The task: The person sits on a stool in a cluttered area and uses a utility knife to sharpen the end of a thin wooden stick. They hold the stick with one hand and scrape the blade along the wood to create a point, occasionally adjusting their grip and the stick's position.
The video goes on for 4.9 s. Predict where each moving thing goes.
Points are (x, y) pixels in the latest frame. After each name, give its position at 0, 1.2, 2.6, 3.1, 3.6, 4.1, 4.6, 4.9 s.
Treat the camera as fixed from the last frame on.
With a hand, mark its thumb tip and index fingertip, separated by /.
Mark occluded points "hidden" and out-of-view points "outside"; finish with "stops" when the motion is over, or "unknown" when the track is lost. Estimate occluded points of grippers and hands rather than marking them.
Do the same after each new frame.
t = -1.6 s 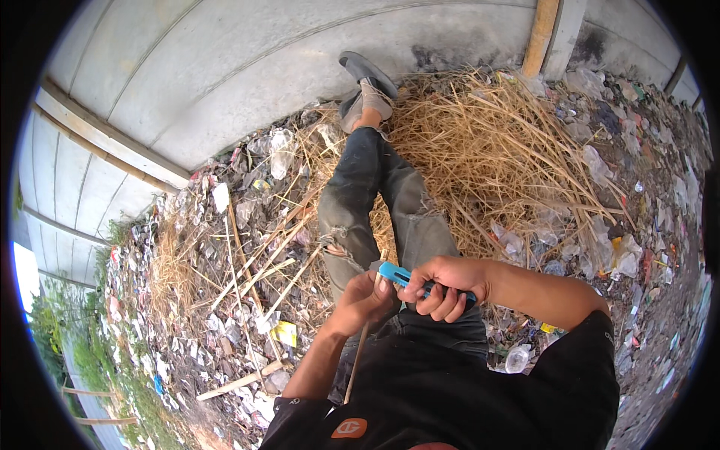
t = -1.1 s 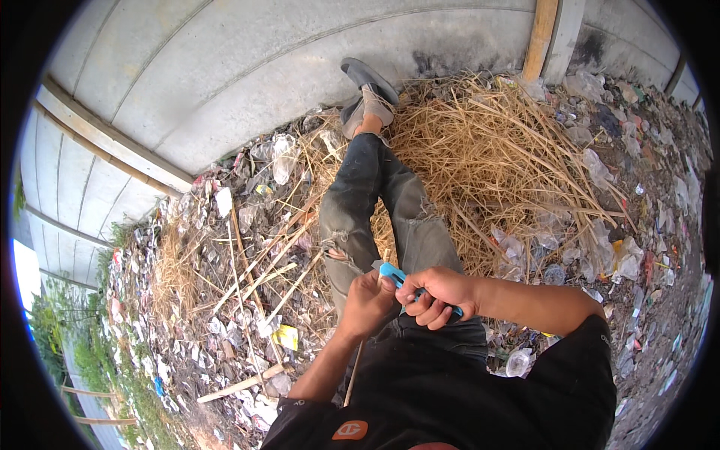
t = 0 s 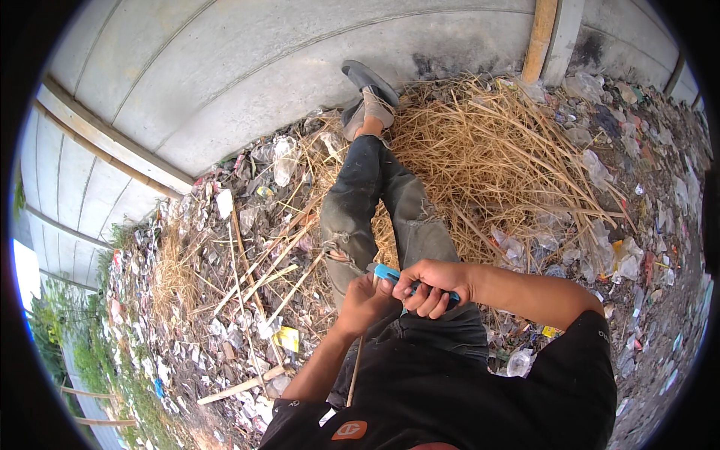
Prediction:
blue utility knife: (397, 277) (395, 284) (400, 291) (401, 289) (403, 289) (395, 280) (400, 294) (400, 293)
left hand: (391, 276)/(392, 292) (389, 285)/(384, 302) (385, 282)/(395, 276) (394, 288)/(398, 273) (399, 291)/(401, 275) (387, 277)/(391, 292) (381, 286)/(394, 277) (384, 291)/(392, 276)
right hand: (401, 291)/(416, 289) (400, 298)/(415, 298) (403, 304)/(421, 303) (406, 300)/(423, 299) (407, 301)/(422, 301) (393, 296)/(408, 303) (405, 307)/(421, 306) (405, 305)/(421, 303)

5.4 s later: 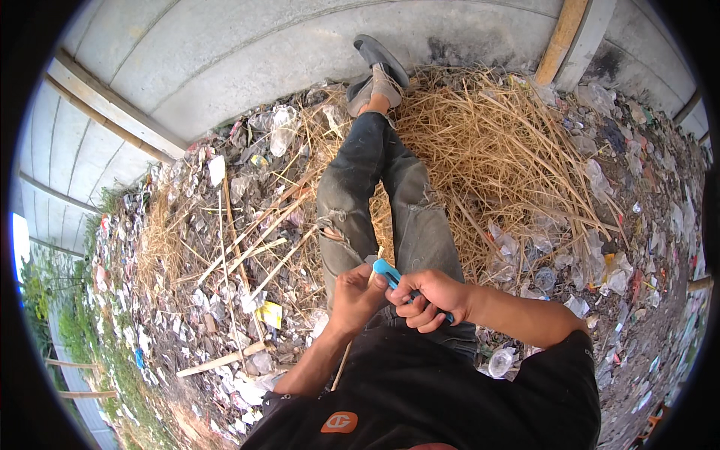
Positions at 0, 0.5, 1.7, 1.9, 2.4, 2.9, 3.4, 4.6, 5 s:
blue utility knife: (396, 279) (396, 276) (392, 264) (386, 269) (393, 285) (392, 274) (397, 283) (395, 279) (390, 273)
left hand: (386, 273)/(389, 282) (388, 271)/(381, 289) (381, 261)/(382, 285) (374, 263)/(374, 288) (382, 280)/(379, 300) (359, 256)/(374, 283) (369, 273)/(386, 279) (389, 277)/(387, 282) (375, 264)/(384, 281)
right hand: (397, 293)/(413, 296) (392, 290)/(406, 301) (386, 281)/(404, 289) (383, 287)/(402, 292) (396, 298)/(413, 298) (392, 288)/(408, 292) (403, 297)/(420, 296) (397, 292)/(414, 295) (390, 287)/(408, 290)

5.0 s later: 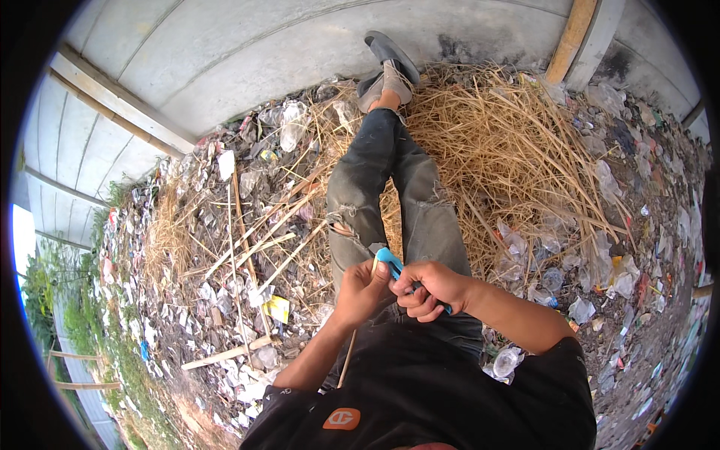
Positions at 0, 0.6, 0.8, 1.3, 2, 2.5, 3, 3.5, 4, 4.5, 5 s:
blue utility knife: (398, 269) (406, 270) (401, 266) (405, 278) (402, 265) (408, 280) (408, 281) (407, 290) (410, 279) (407, 290) (409, 273)
left hand: (384, 260)/(393, 277) (396, 266)/(399, 284) (390, 262)/(395, 281) (394, 269)/(397, 274) (379, 257)/(392, 279) (391, 275)/(398, 278) (403, 278)/(401, 290) (407, 289)/(403, 287) (405, 280)/(401, 290) (397, 284)/(401, 288) (398, 277)/(398, 289)
right hand: (398, 284)/(416, 286) (402, 287)/(420, 291) (398, 284)/(415, 290) (409, 291)/(426, 292) (399, 281)/(417, 286) (412, 292)/(430, 292) (412, 295)/(427, 296) (411, 303)/(428, 303) (409, 294)/(423, 297) (412, 302)/(429, 301) (406, 288)/(420, 291)

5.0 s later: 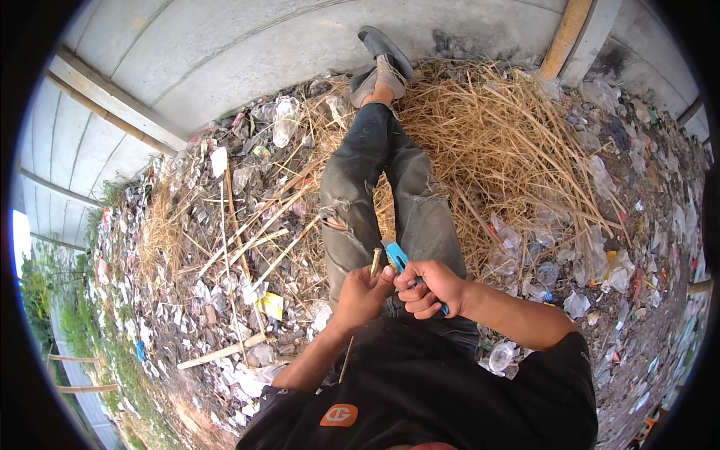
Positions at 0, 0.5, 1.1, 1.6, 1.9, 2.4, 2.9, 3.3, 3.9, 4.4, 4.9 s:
blue utility knife: (404, 267) (403, 281) (401, 272) (431, 234) (415, 245) (406, 273) (402, 290) (398, 271) (400, 296) (398, 288) (397, 283)
left hand: (393, 271)/(392, 283) (365, 260)/(381, 274) (390, 271)/(392, 276) (377, 270)/(387, 266) (388, 271)/(401, 268) (375, 274)/(391, 262) (396, 289)/(397, 268) (387, 267)/(394, 279) (393, 297)/(394, 293) (392, 285)/(387, 294) (380, 280)/(387, 291)
right hand: (401, 282)/(415, 285) (406, 294)/(421, 294) (401, 287)/(418, 290) (418, 249)/(428, 259) (389, 255)/(394, 257) (403, 276)/(422, 294) (401, 304)/(420, 305) (394, 286)/(412, 292) (402, 308)/(420, 308) (394, 303)/(412, 308) (391, 300)/(409, 305)

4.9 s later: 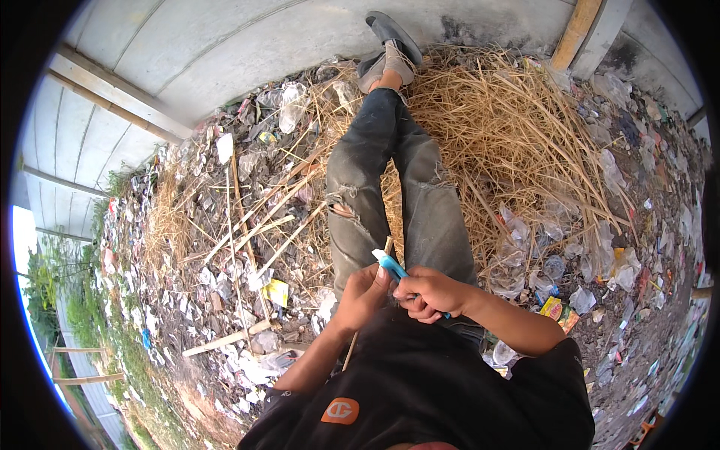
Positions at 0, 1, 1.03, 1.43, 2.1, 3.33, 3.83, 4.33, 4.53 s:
blue utility knife: (402, 273) (410, 285) (410, 285) (408, 282) (404, 279) (412, 292) (410, 288) (414, 263) (415, 267)
left hand: (384, 270)/(392, 281) (401, 288)/(399, 278) (401, 288)/(399, 279) (402, 280)/(397, 279) (400, 280)/(390, 280) (390, 285)/(393, 266) (404, 284)/(405, 272) (400, 270)/(392, 289) (385, 268)/(395, 281)
right hand: (396, 290)/(414, 297) (417, 299)/(434, 298) (417, 299)/(434, 298) (408, 295)/(424, 298) (406, 296)/(424, 297) (415, 305)/(424, 307) (415, 303)/(433, 301) (408, 278)/(422, 286) (412, 282)/(423, 287)

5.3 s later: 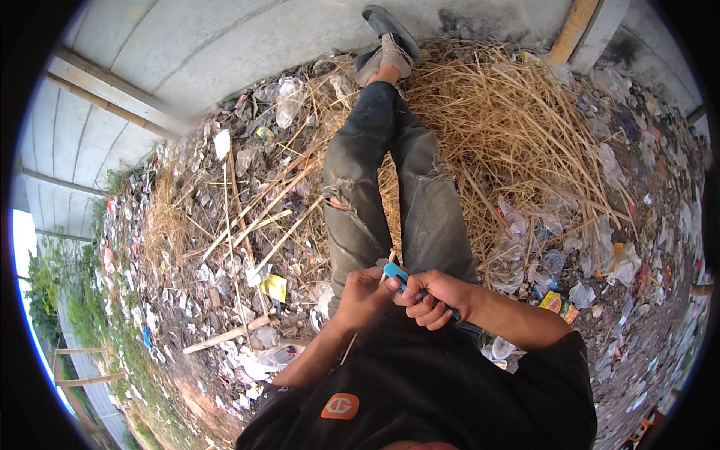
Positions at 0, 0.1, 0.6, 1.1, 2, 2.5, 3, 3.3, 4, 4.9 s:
blue utility knife: (405, 279) (406, 276) (404, 289) (406, 274) (433, 226) (404, 290) (405, 277) (412, 266) (421, 241) (524, 138)
thin wooden stick: (367, 308) (367, 307) (370, 307) (366, 309) (374, 292) (375, 292) (373, 294) (366, 291) (359, 275) (358, 285)
left hand: (400, 279)/(403, 276) (400, 275)/(401, 280) (405, 293)/(406, 266) (400, 276)/(400, 281) (389, 272)/(405, 265) (399, 297)/(408, 266) (399, 276)/(393, 284) (398, 275)/(376, 295) (365, 240)/(376, 265) (366, 270)/(363, 283)
right hand: (407, 294)/(423, 295) (406, 290)/(422, 293) (408, 302)/(424, 302) (405, 289)/(410, 293) (414, 227)/(415, 240) (406, 302)/(423, 305) (404, 291)/(417, 293) (407, 278)/(421, 287) (407, 246)/(418, 244) (507, 141)/(510, 163)

